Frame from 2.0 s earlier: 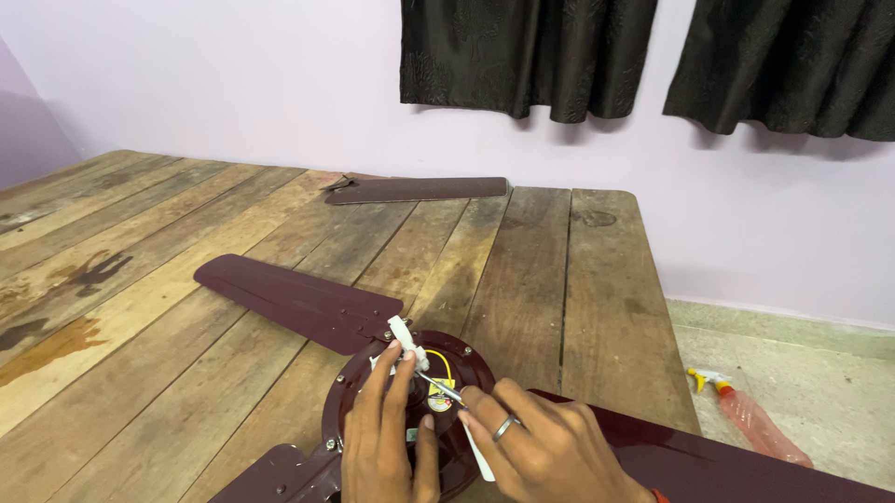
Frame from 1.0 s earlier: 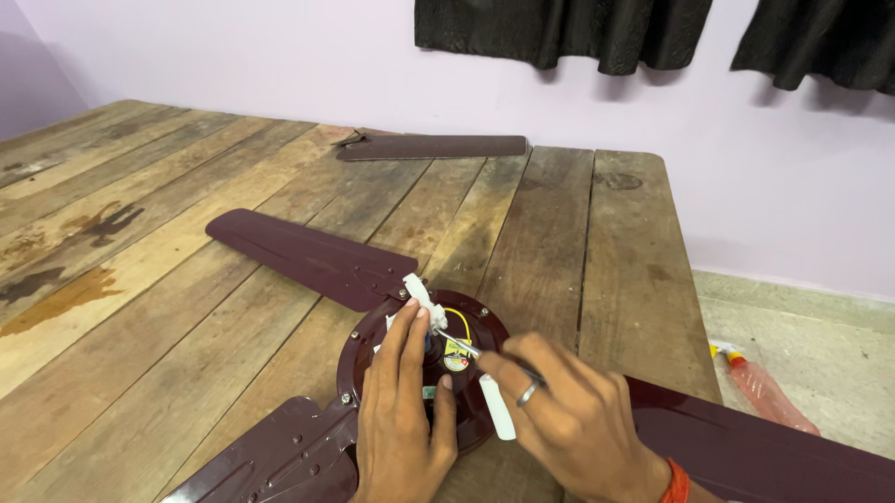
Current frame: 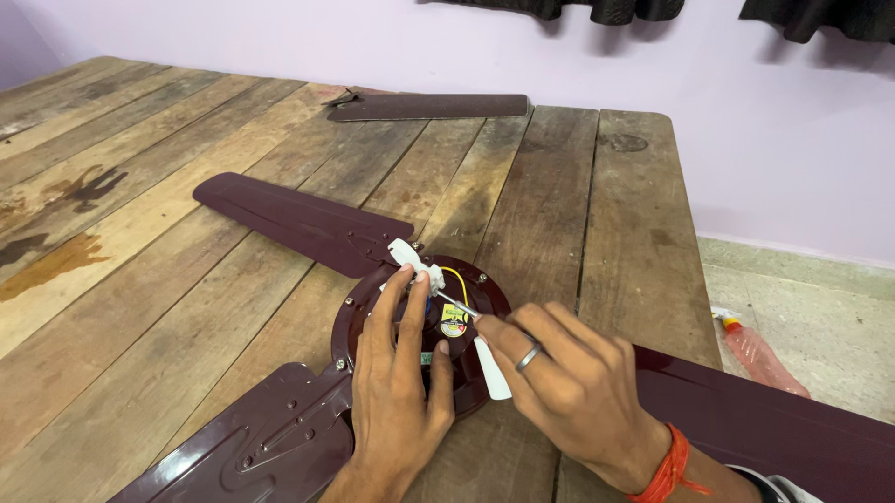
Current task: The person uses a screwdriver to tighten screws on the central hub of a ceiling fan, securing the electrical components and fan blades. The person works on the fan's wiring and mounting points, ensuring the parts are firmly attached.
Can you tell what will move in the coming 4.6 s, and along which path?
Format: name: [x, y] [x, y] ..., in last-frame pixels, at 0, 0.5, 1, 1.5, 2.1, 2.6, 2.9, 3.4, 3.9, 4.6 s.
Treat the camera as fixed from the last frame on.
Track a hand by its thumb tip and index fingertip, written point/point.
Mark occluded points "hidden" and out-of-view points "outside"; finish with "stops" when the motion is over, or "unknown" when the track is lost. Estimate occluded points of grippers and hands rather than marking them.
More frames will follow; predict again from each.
right hand: [492, 335]/[485, 317] [508, 342]/[483, 315] [483, 346]/[483, 312] [494, 337]/[483, 313] [490, 341]/[482, 307] [506, 340]/[489, 314] [487, 344]/[484, 308] [493, 341]/[482, 306] [509, 331]/[485, 296] [492, 345]/[483, 322]

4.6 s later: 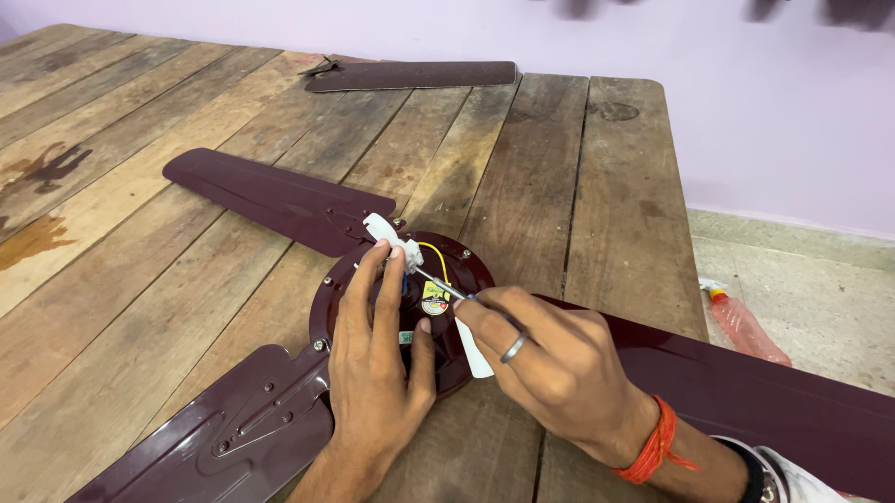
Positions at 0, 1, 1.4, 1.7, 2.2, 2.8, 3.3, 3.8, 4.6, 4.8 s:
right hand: [476, 326]/[467, 302] [486, 313]/[468, 288] [476, 314]/[465, 290] [472, 315]/[463, 287] [480, 318]/[458, 281] [479, 317]/[454, 277] [478, 307]/[455, 275] [482, 305]/[463, 269] [482, 310]/[462, 278] [484, 311]/[467, 286]

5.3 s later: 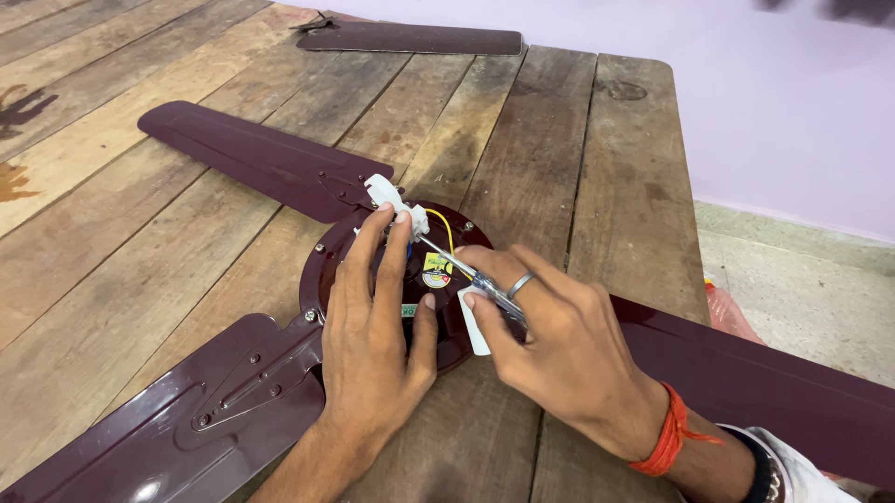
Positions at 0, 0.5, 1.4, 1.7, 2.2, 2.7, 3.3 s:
right hand: [479, 300]/[470, 260] [473, 300]/[464, 256] [485, 289]/[470, 259] [479, 298]/[467, 264] [496, 297]/[467, 267] [501, 311]/[462, 268] [464, 293]/[457, 256]

